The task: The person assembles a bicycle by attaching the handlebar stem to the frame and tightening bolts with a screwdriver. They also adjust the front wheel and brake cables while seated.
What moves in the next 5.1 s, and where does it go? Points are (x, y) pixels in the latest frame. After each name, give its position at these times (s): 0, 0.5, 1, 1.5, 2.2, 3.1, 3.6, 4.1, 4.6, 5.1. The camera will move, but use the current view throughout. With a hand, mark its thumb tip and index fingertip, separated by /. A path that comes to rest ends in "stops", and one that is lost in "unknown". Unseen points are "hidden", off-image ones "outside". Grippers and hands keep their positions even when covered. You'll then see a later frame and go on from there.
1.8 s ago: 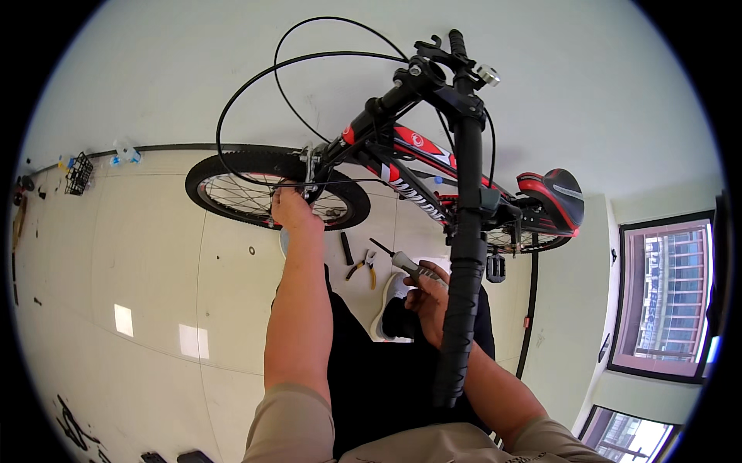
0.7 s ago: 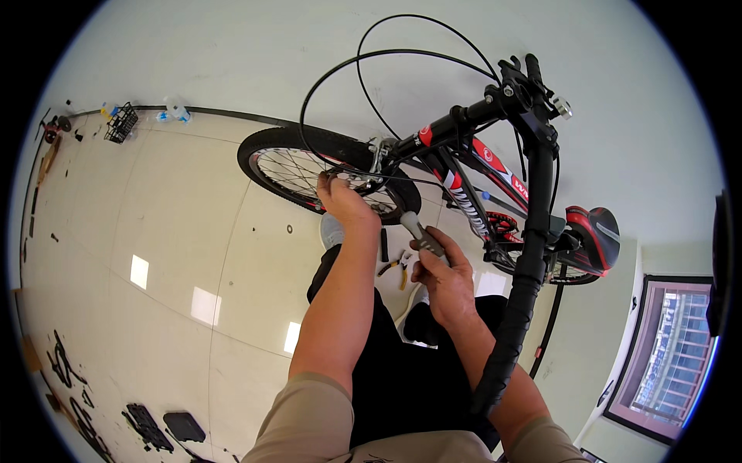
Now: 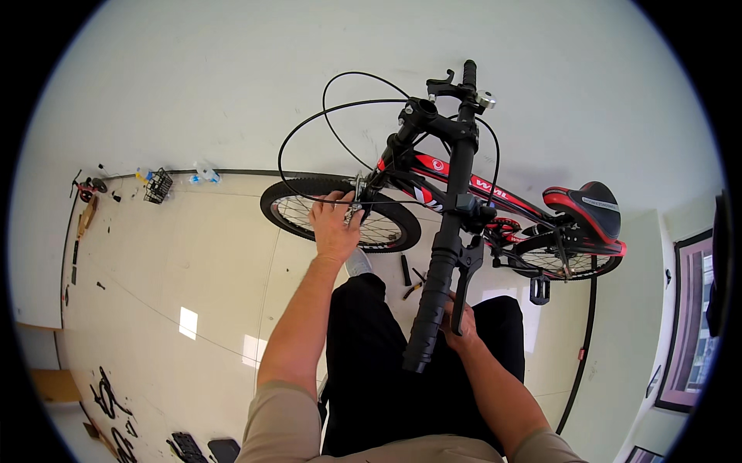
gray-handled screwdriver: hidden hidden hidden (440, 297) (421, 289) (422, 291) (424, 295) (428, 297) (426, 286) (430, 292)
left hand: (361, 214)/(353, 193) (359, 216)/(347, 169) (353, 216)/(354, 177) (357, 221)/(356, 172) (355, 223)/(357, 182) (356, 220)/(357, 175) (354, 216)/(362, 175) (347, 216)/(339, 172) (303, 281)/(279, 255) (338, 310)/(317, 284)
right hand: (442, 304)/(441, 289) (440, 302)/(439, 291) (436, 303)/(436, 291) (433, 304)/(431, 293) (431, 307)/(427, 297) (430, 306)/(429, 297) (430, 306)/(432, 295) (428, 305)/(430, 293) (429, 291)/(426, 283) (439, 293)/(437, 287)

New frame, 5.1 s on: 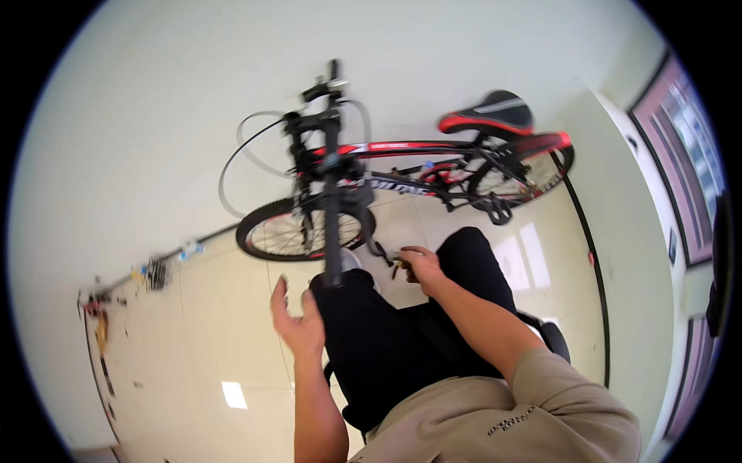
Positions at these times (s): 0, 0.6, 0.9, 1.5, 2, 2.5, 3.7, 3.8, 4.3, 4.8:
left hand: (309, 291)/(285, 277) (325, 287)/(311, 273) stops

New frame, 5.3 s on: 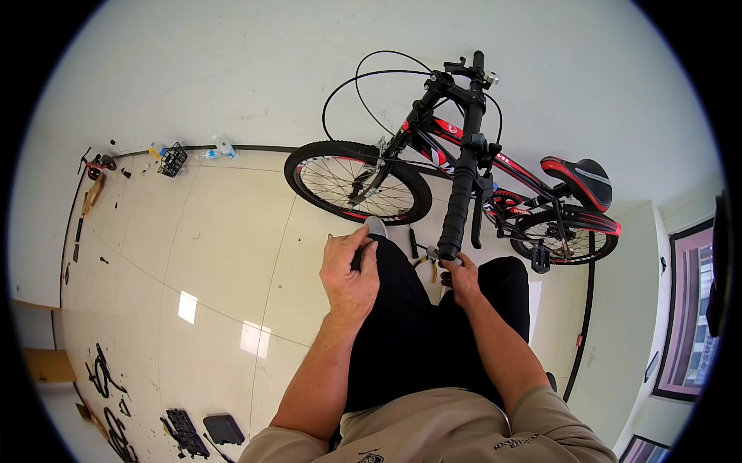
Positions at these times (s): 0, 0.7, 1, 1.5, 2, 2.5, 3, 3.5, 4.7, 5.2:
left hand: (371, 245)/(367, 227) (324, 233)/(319, 223) (286, 239)/(291, 237) (277, 237)/(293, 224) (277, 235)/(297, 216) (301, 228)/(294, 220) (288, 232)/(292, 228) (321, 229)/(320, 218) (574, 348)/(584, 330) (575, 341)/(583, 330)
right hand: (443, 259)/(445, 251) (442, 259)/(445, 251) (442, 259)/(445, 251) (446, 257)/(448, 248) (446, 257)/(448, 249) (443, 258)/(446, 251) (443, 260)/(446, 250) (446, 254)/(447, 246) (456, 246)/(456, 239) (453, 248)/(454, 241)

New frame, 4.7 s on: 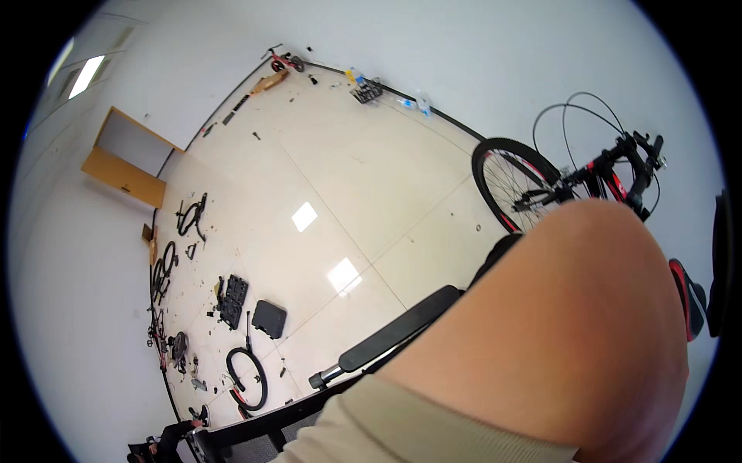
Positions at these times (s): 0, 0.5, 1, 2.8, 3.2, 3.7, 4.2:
left hand: (618, 408)/(631, 402) (623, 401)/(631, 398) (640, 213)/(655, 183) (636, 206)/(622, 176) (635, 191)/(620, 177) (634, 202)/(618, 182) (629, 206)/(607, 170)
right hand: (571, 295)/(573, 291) (569, 295)/(572, 291) (563, 283)/(563, 281) (569, 286)/(564, 285) (569, 283)/(565, 282) stops

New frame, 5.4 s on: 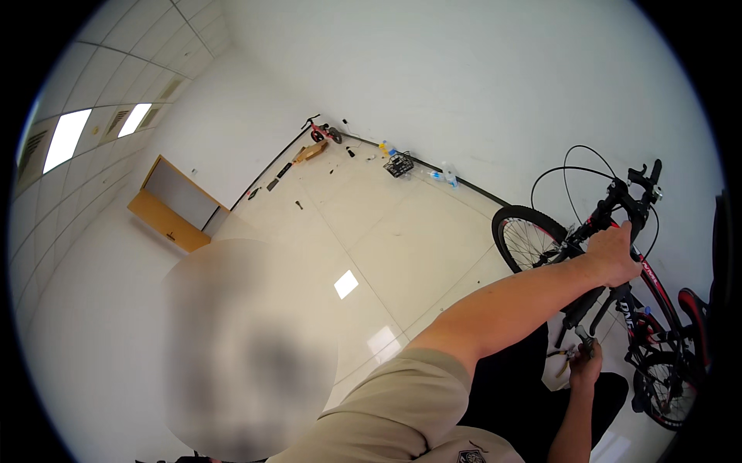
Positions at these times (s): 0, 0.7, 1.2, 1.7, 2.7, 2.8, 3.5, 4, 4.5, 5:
left hand: (634, 268)/(622, 235) (637, 253)/(621, 235) (635, 267)/(622, 225) (637, 257)/(622, 225) (636, 272)/(625, 232) (636, 272)/(624, 231) (636, 273)/(623, 227) (636, 272)/(622, 230) stops

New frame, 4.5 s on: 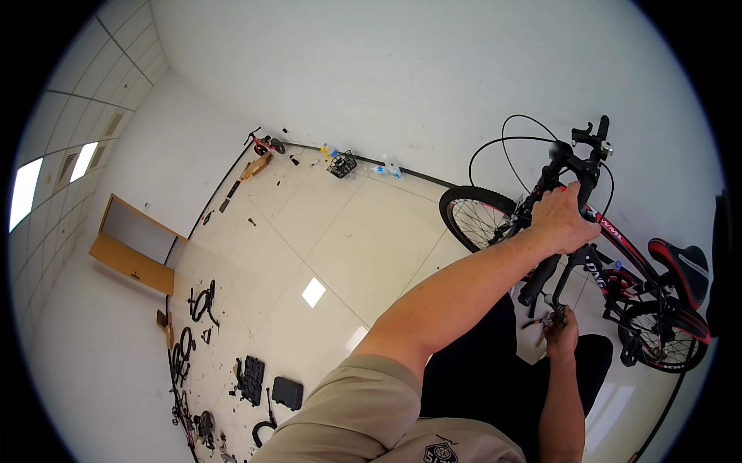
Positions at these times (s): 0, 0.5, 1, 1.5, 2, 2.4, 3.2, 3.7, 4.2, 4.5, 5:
gray-handled screwdriver: (548, 318) (551, 318) (546, 302) (550, 297) stops
left hand: (589, 228)/(572, 189) (593, 226)/(576, 192) (582, 199)/(567, 188) (573, 181)/(571, 202) (576, 186)/(564, 193) (578, 193)/(558, 190) (560, 177)/(563, 193) (573, 184)/(563, 208) (569, 194)/(559, 195) (566, 189)/(562, 206) (565, 178)/(558, 202)

